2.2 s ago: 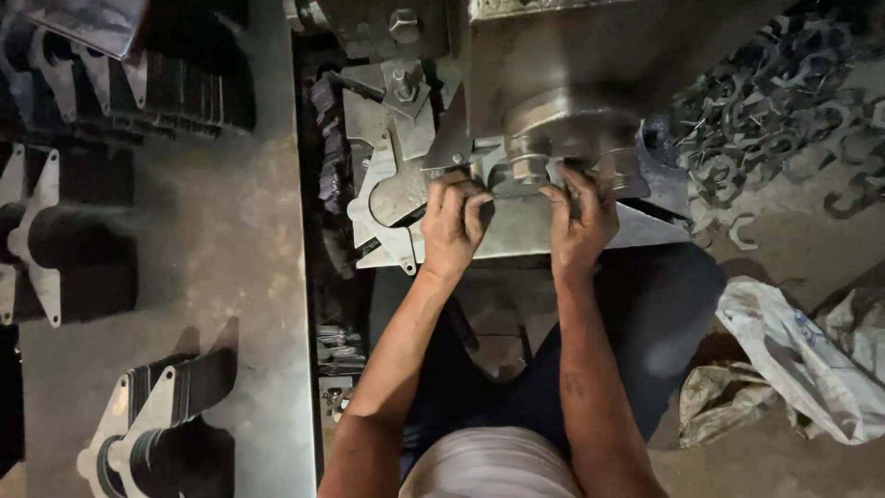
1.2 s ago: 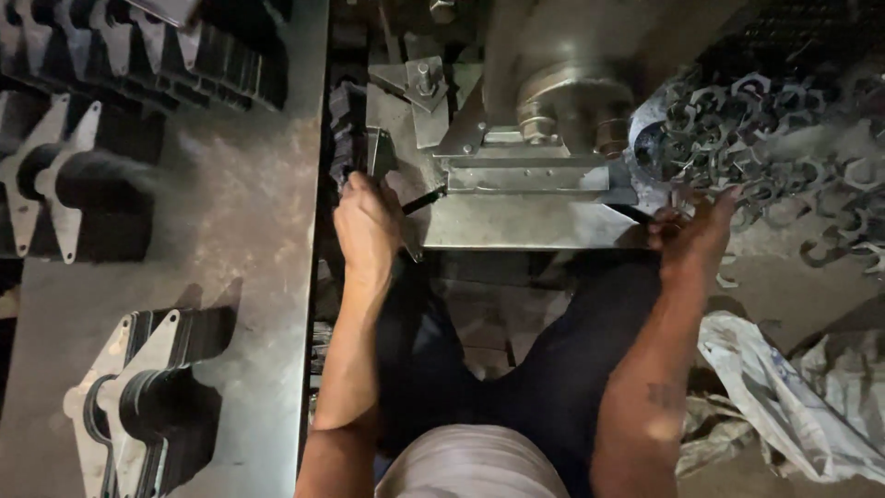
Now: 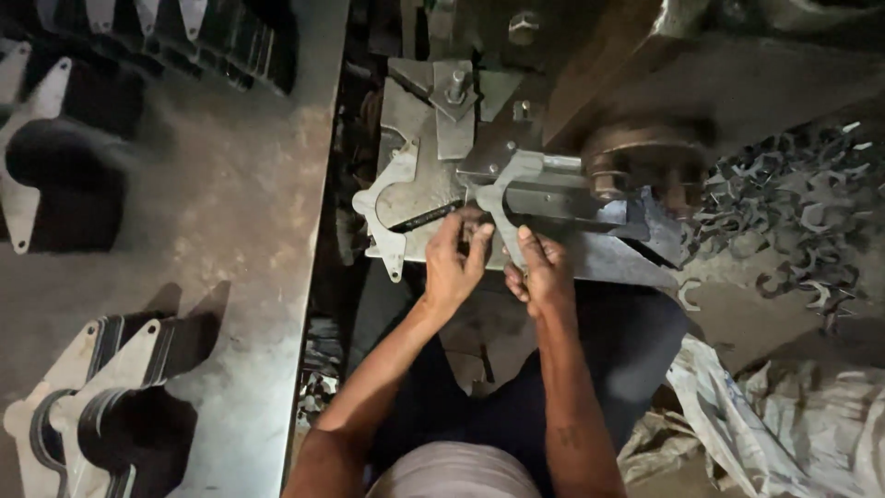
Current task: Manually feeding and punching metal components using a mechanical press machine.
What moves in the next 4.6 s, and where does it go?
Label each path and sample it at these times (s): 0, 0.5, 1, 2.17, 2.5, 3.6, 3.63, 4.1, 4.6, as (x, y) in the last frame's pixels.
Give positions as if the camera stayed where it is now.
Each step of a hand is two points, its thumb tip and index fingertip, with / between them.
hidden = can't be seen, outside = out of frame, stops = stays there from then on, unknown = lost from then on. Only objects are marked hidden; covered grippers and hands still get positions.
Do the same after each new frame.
flat metal clamp plate: (495, 202) (525, 199) (534, 228) (586, 200) (594, 198) (550, 172) (553, 172) (565, 183) hidden
flat metal clamp plate: (371, 205) (371, 205) (371, 205) (371, 205) (371, 205) (371, 205) (371, 205) (401, 157) (382, 190)
left hand: (487, 225)/(478, 216) (499, 240)/(487, 217) (508, 201)/(515, 197) (531, 244)/(539, 231) (575, 219)/(611, 198) (507, 208)/(507, 194) (507, 206)/(507, 193) (430, 189)/(406, 166) (382, 187)/(359, 179)
right hand: (524, 228)/(510, 250) (618, 222)/(552, 230) (603, 254)/(577, 237) (580, 225)/(645, 182) (580, 227)/(602, 208) (577, 214)/(592, 201) (576, 213)/(591, 201) (579, 211)/(599, 194) (718, 246)/(693, 244)

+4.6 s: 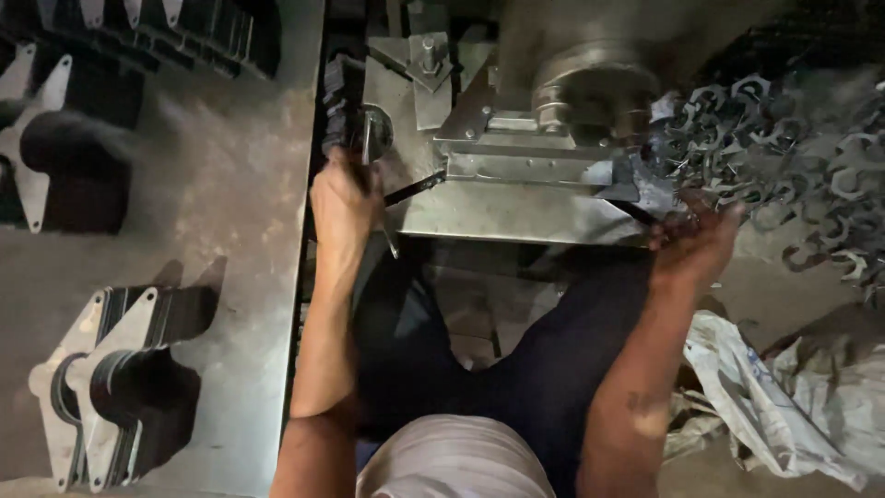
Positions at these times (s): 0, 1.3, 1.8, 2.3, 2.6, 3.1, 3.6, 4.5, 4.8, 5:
flat metal clamp plate: (371, 173) (512, 180) (505, 190) (535, 170) (533, 167) (562, 153) (542, 145) (528, 148) (541, 157) (537, 153)
left hand: (368, 168)/(345, 162) (488, 213)/(477, 187) (490, 179)/(499, 172) (503, 225)/(508, 219) (503, 222)/(510, 216) (532, 213)/(562, 191) (511, 193)/(496, 144) (498, 184)/(481, 173) (485, 182)/(475, 172) (442, 175)/(435, 170)
right hand: (709, 202)/(685, 203) (599, 192)/(550, 188) (565, 233)/(537, 238) (537, 211)/(529, 206) (532, 209)/(525, 202) (589, 192)/(612, 175) (557, 193)/(576, 172) (563, 187)/(572, 174) (564, 184)/(584, 177) (557, 183)/(565, 174)

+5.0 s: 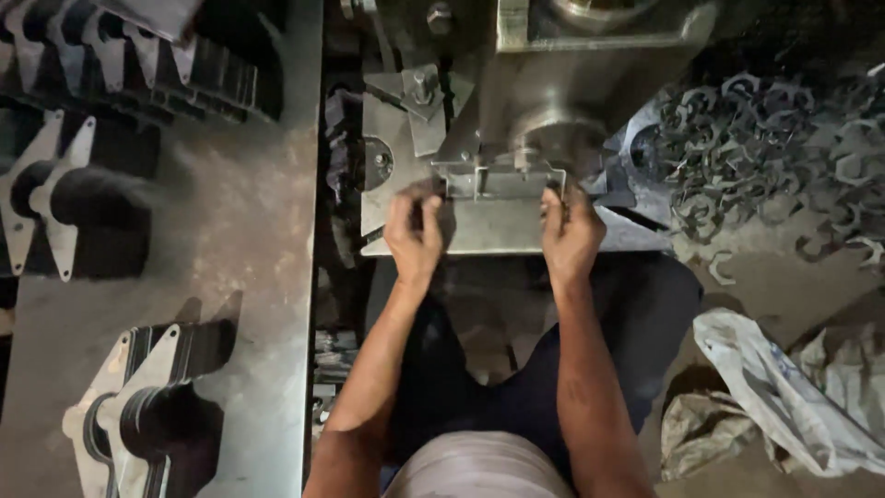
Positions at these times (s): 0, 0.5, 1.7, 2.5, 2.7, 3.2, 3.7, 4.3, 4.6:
flat metal clamp plate: (526, 169) (625, 215) hidden hidden hidden hidden hidden hidden hidden
stack of metal clamp plates: (135, 415) (135, 415) (135, 415) (135, 415) (135, 415) (166, 379) (166, 363) (242, 367) (242, 367)
left hand: (437, 196)/(429, 192) (423, 192)/(419, 189) (364, 196)/(363, 186) (416, 172)/(415, 156) (435, 185)/(429, 160) (336, 419)/(321, 411) (235, 412)/(181, 435) (239, 423)/(222, 413) (225, 378)/(227, 353)
right hand: (549, 195)/(556, 187) (672, 201)/(636, 196) (438, 224)/(435, 219) (251, 336)/(206, 283) (256, 339)/(202, 283) (253, 316)/(228, 277) (258, 299)/(245, 276) (321, 277)/(317, 261) (323, 369)/(311, 382)

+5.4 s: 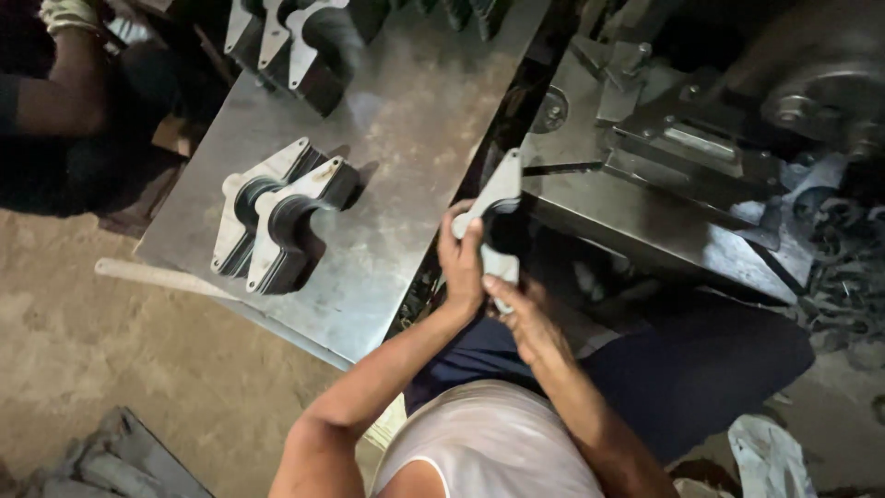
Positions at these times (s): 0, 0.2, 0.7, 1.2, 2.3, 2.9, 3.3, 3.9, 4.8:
stack of metal clamp plates: (481, 225) (521, 201) (546, 158) (553, 147) (547, 134) stops
flat metal clamp plate: hidden hidden hidden hidden (535, 142) (620, 192) (621, 197) (664, 206) (661, 197)
left hand: (474, 221)/(471, 208) (517, 197)/(516, 185) (540, 153)/(542, 140) (556, 135)/(551, 119) (546, 112)/(538, 116) (612, 200)/(600, 227) (608, 226)/(603, 228) (635, 214)/(652, 182) (622, 237)/(627, 234)
right hand: (491, 281)/(488, 272) (523, 252)/(521, 245) (577, 226)/(553, 221) (582, 262)/(545, 262) (554, 280)/(544, 272) (637, 237)/(618, 247) (640, 233)/(617, 248) (741, 246)/(690, 236) (668, 235)/(658, 228)

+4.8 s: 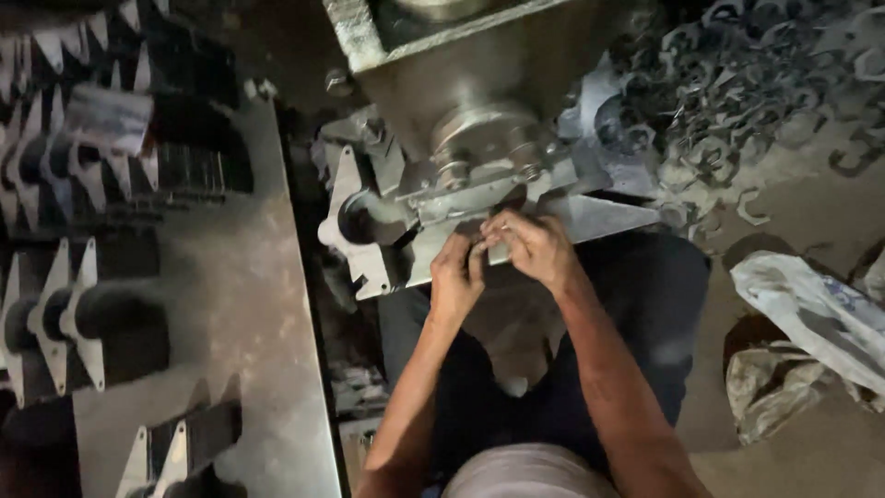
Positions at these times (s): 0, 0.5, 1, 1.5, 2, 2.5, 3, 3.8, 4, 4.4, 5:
flat metal clamp plate: (477, 196) (488, 197) (510, 179) (465, 181) (469, 181) (477, 185) (597, 164) hidden hidden hidden hidden
flat metal clamp plate: hidden hidden hidden hidden hidden hidden (330, 223) (444, 217) (449, 215) (456, 214) (482, 230)
left hand: (480, 247)/(481, 242) (482, 245)/(480, 236) (502, 209)/(509, 179) (445, 225)/(435, 216) (445, 221)/(439, 214) (452, 225)/(434, 216) (338, 222)/(316, 232) (447, 239)/(452, 251) (455, 240)/(456, 246) (451, 243)/(424, 227) (474, 237)/(475, 222)
right hand: (506, 227)/(494, 227) (501, 217)/(496, 203) (527, 207)/(540, 189) (514, 203)/(508, 185) (524, 198)/(517, 187) (508, 195)/(519, 180) (598, 176)/(580, 176) (487, 247)/(487, 271) (494, 243)/(491, 268) (537, 209)/(493, 231) (511, 261)/(498, 265)

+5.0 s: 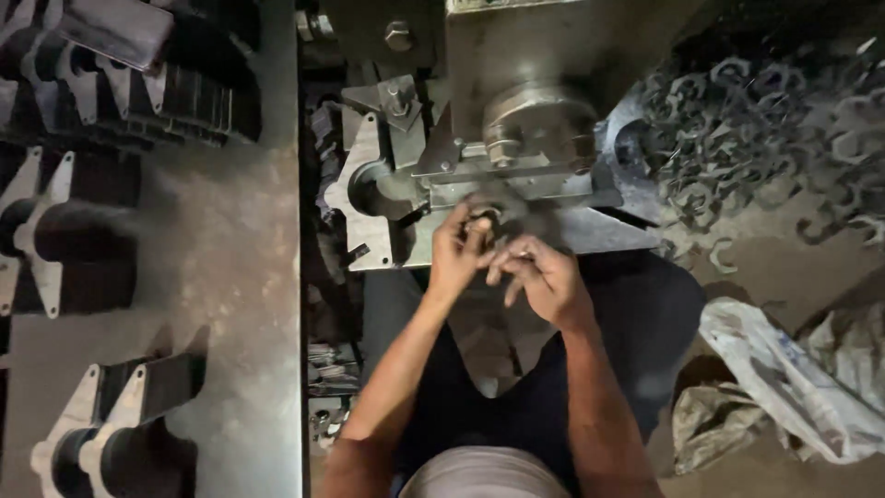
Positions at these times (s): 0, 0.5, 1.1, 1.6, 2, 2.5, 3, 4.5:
flat metal clamp plate: (498, 214) (499, 184) (536, 182) (506, 170) (496, 159) (492, 159) (499, 164) hidden
left hand: (486, 221)/(488, 205) (492, 235)/(496, 227) (495, 252)/(503, 230) (490, 212)/(487, 181) (459, 204)/(456, 200) (459, 204)/(452, 200) (343, 196)/(311, 180) (453, 239)/(449, 238)
right hand: (526, 250)/(511, 252) (527, 221)/(513, 215) (532, 211)/(585, 162) (534, 215)/(554, 190) (542, 196)/(542, 178) (539, 194)/(541, 181) (530, 187)/(542, 175) (491, 219)/(481, 236)

